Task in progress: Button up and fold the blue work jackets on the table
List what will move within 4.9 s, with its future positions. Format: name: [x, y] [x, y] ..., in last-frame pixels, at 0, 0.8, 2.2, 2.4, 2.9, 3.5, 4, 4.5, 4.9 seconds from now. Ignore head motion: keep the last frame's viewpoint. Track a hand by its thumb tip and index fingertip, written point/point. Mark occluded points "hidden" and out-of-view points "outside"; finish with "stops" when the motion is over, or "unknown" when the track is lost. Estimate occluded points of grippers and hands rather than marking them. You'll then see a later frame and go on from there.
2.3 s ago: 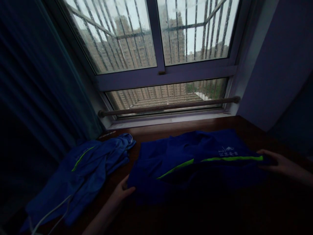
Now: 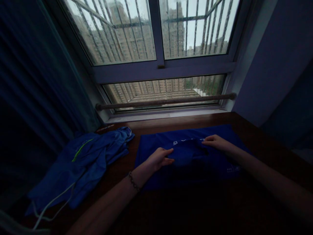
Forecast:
dark blue work jacket: [190, 158] [185, 158] [187, 164] [187, 164] [183, 158] [189, 157] [195, 162] [213, 161] [210, 157]
left hand: [174, 150]/[171, 151] [169, 154]/[167, 151] [175, 168]/[174, 162] [168, 168]/[163, 155] [169, 164]/[167, 153] [172, 165]/[174, 151] [180, 198]/[184, 168] [170, 158]/[173, 147] [170, 160]/[170, 148]
right hand: [202, 143]/[204, 146] [193, 159]/[188, 156] [171, 157]/[174, 158] [168, 150]/[171, 151] [201, 145]/[201, 146] [211, 146]/[206, 140] [210, 172]/[204, 157] [203, 192]/[197, 167] [184, 174]/[179, 159]

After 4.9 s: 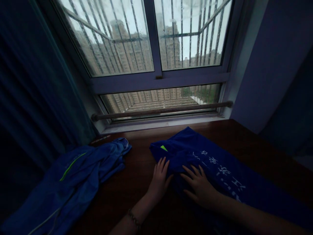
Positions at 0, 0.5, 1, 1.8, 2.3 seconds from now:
dark blue work jacket: [215, 178] [241, 170] [255, 163] [249, 159] [249, 159]
left hand: [170, 175]/[170, 161] [171, 177]/[172, 166] [171, 177]/[172, 168] [171, 177]/[172, 167] [135, 159]/[125, 156]
right hand: [186, 192]/[180, 175] [204, 157]/[203, 148] [220, 148]/[218, 140] [198, 134]/[198, 133] [186, 149]/[184, 147]

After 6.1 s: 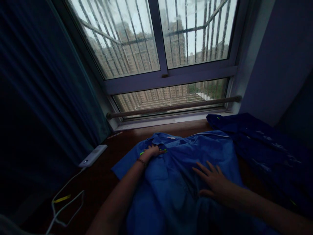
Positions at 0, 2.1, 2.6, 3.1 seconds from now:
light blue work jacket with green stripe: [183, 183] hidden [174, 182] [168, 183]

